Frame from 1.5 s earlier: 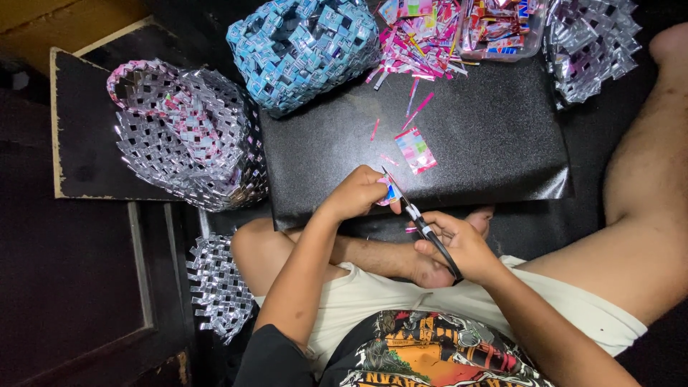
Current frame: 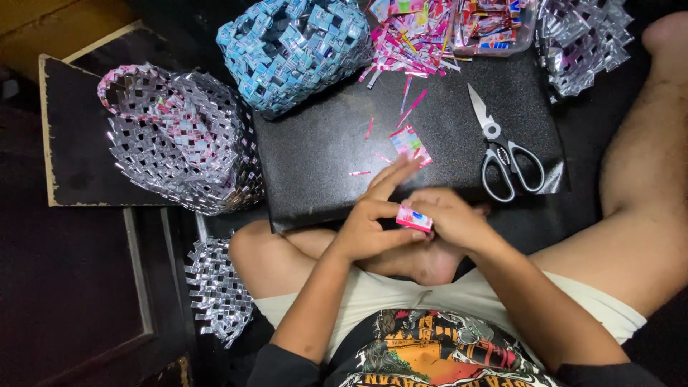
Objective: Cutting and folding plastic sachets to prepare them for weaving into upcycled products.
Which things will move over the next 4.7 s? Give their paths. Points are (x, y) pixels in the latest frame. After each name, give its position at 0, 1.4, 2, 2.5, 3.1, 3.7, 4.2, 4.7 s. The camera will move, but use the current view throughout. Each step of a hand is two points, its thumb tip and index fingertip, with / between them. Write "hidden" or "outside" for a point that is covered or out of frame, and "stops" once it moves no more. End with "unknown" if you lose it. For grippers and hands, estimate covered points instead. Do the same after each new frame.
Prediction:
black and grey scissors: (498, 143) (498, 143) (448, 202) (419, 218) (418, 225) stops
pink sachet with blue logo: (414, 219) (400, 195) (383, 173) (389, 182) (382, 197) stops
left hand: (427, 236)/(426, 216) (409, 189)/(423, 189) (383, 178)/(396, 188) (384, 189)/(395, 200) (387, 192)/(391, 205) stops
right hand: (409, 204)/(405, 216) (472, 181)/(488, 166) (465, 247)/(452, 196) (418, 252)/(420, 215) (423, 243)/(413, 222) stops

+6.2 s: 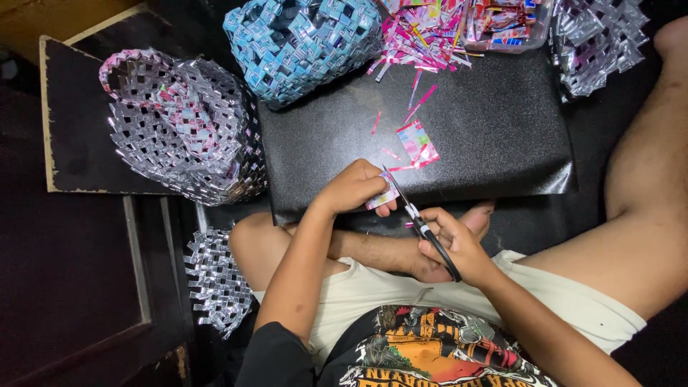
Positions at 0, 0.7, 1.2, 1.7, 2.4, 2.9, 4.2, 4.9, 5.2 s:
black and grey scissors: (418, 220) (416, 221) (417, 218) (416, 221) (506, 147) (503, 141) (503, 141) (463, 188) (425, 208)
pink sachet with blue logo: (383, 192) (383, 194) (383, 194) (384, 195) (395, 211) (412, 225) (391, 166) (390, 152) (390, 153)
left hand: (386, 187)/(389, 202) (388, 188)/(390, 202) (387, 188)/(390, 202) (386, 189)/(391, 204) (401, 213)/(412, 212) (423, 208)/(418, 244) (390, 175)/(371, 157) (395, 171)/(384, 139) (391, 174)/(380, 142)
right hand: (421, 243)/(417, 219) (416, 243)/(414, 220) (417, 241)/(417, 219) (413, 243)/(412, 219) (507, 172)/(528, 158) (423, 215)/(418, 196) (462, 168)/(472, 147) (444, 229)/(455, 185) (417, 245)/(416, 205)

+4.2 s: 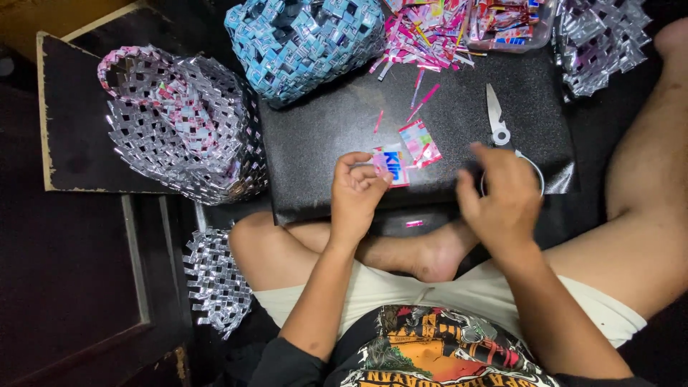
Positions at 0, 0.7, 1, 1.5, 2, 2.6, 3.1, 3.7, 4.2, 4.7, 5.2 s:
black and grey scissors: (502, 141) (461, 188) (423, 209) (416, 207) (415, 207) (414, 207) (416, 203) (509, 139) (514, 137) stops
pink sachet with blue logo: (389, 167) (388, 153) (388, 154) (387, 155) (388, 156) (387, 156) (395, 168) (385, 170) (414, 206) (417, 217) (428, 203)
left hand: (389, 176)/(368, 158) (394, 172)/(382, 140) (390, 175)/(379, 144) (393, 176)/(380, 143) (393, 177)/(382, 144) (393, 175)/(381, 137) (401, 183)/(391, 143) (391, 181)/(363, 144) (419, 222)/(398, 158) (421, 225)/(404, 204) (430, 232)/(414, 193)
right hand: (461, 169)/(471, 148) (443, 230)/(453, 185) (416, 245)/(414, 205) (412, 230)/(405, 206) (412, 229)/(404, 209) (409, 232)/(407, 210) (409, 226)/(406, 203) (509, 168)/(529, 149) (432, 213)/(424, 169) (428, 217)/(417, 190) (436, 192)/(429, 178)

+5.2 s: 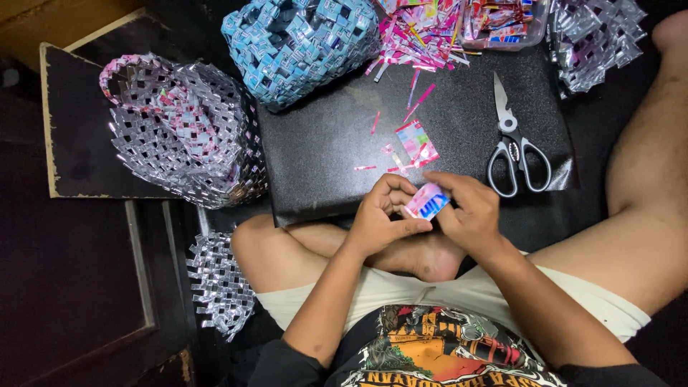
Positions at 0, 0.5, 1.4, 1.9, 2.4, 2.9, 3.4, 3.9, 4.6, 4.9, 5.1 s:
pink sachet with blue logo: (426, 202) (425, 199) (415, 188) (418, 187) (417, 193) (412, 186) (403, 187) (408, 196) (412, 196) (423, 184) (418, 176)
left hand: (429, 231)/(412, 192) (421, 210)/(414, 203) (410, 195)/(409, 209) (402, 189)/(410, 179) (411, 197)/(400, 206) (422, 195)/(405, 204) (413, 194)/(404, 200) (410, 191)/(406, 214) (429, 208)/(413, 215) (435, 195)/(419, 198) (424, 176)/(410, 156)
right hand: (434, 191)/(426, 177) (426, 210)/(425, 193) (421, 179)/(429, 183) (424, 185)/(427, 179) (423, 187)/(435, 180) (423, 185)/(423, 188) (414, 188)/(409, 178) (413, 191)/(419, 200) (428, 187)/(421, 185) (435, 182)/(431, 174) (435, 187)/(424, 173)

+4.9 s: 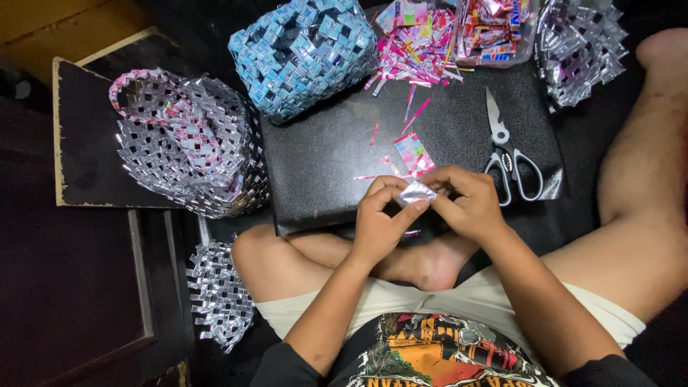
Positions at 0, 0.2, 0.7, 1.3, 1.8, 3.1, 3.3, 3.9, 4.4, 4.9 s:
pink sachet with green patch: (414, 155) (414, 155) (414, 155) (406, 162) (392, 149) (402, 153) (397, 143) (385, 153) (340, 144) (339, 144)
bunch of thin pink trimmings: (401, 128) (401, 128) (401, 128) (401, 128) (401, 128) (401, 128) (401, 128) (401, 128) (401, 128) (385, 81)
left hand: (429, 204)/(413, 207) (418, 186)/(404, 167) (385, 170)/(389, 156) (405, 158)/(394, 147) (395, 156)/(384, 127) (399, 152)/(399, 163) (395, 152)/(402, 151) (391, 154)/(394, 146) (327, 135)/(339, 130) (328, 135)/(338, 129)
right hand: (428, 192)/(425, 184) (429, 196)/(418, 182) (566, 65)/(591, 43) (424, 167)/(422, 153) (402, 157)/(411, 155) (420, 151)/(415, 147) (408, 164)/(420, 146) (396, 174)/(403, 132) (391, 214)/(372, 201) (395, 72)/(385, 71)

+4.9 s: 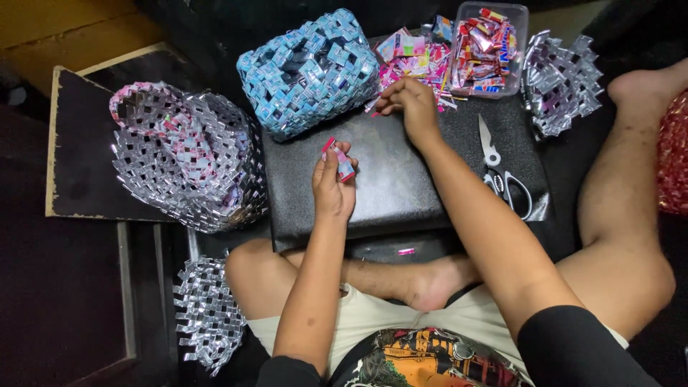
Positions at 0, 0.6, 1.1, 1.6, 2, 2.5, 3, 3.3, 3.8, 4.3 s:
black and grey scissors: (495, 168) (495, 168) (494, 170) (471, 184) (425, 237) (418, 229) stops
pink sachet with green patch: (340, 160) (361, 162) (377, 174) (385, 179) (385, 190) stops
left hand: (328, 152)/(338, 146) (363, 152)/(370, 154) (385, 171)/(386, 167) (394, 180)/(386, 191) (386, 191)/(385, 197) (390, 197)/(393, 198) stops
right hand: (394, 96)/(384, 95) (439, 89)/(426, 108) (490, 188)/(508, 170) (452, 229)/(469, 194) (415, 259)/(409, 239) (409, 248)/(404, 234) stops

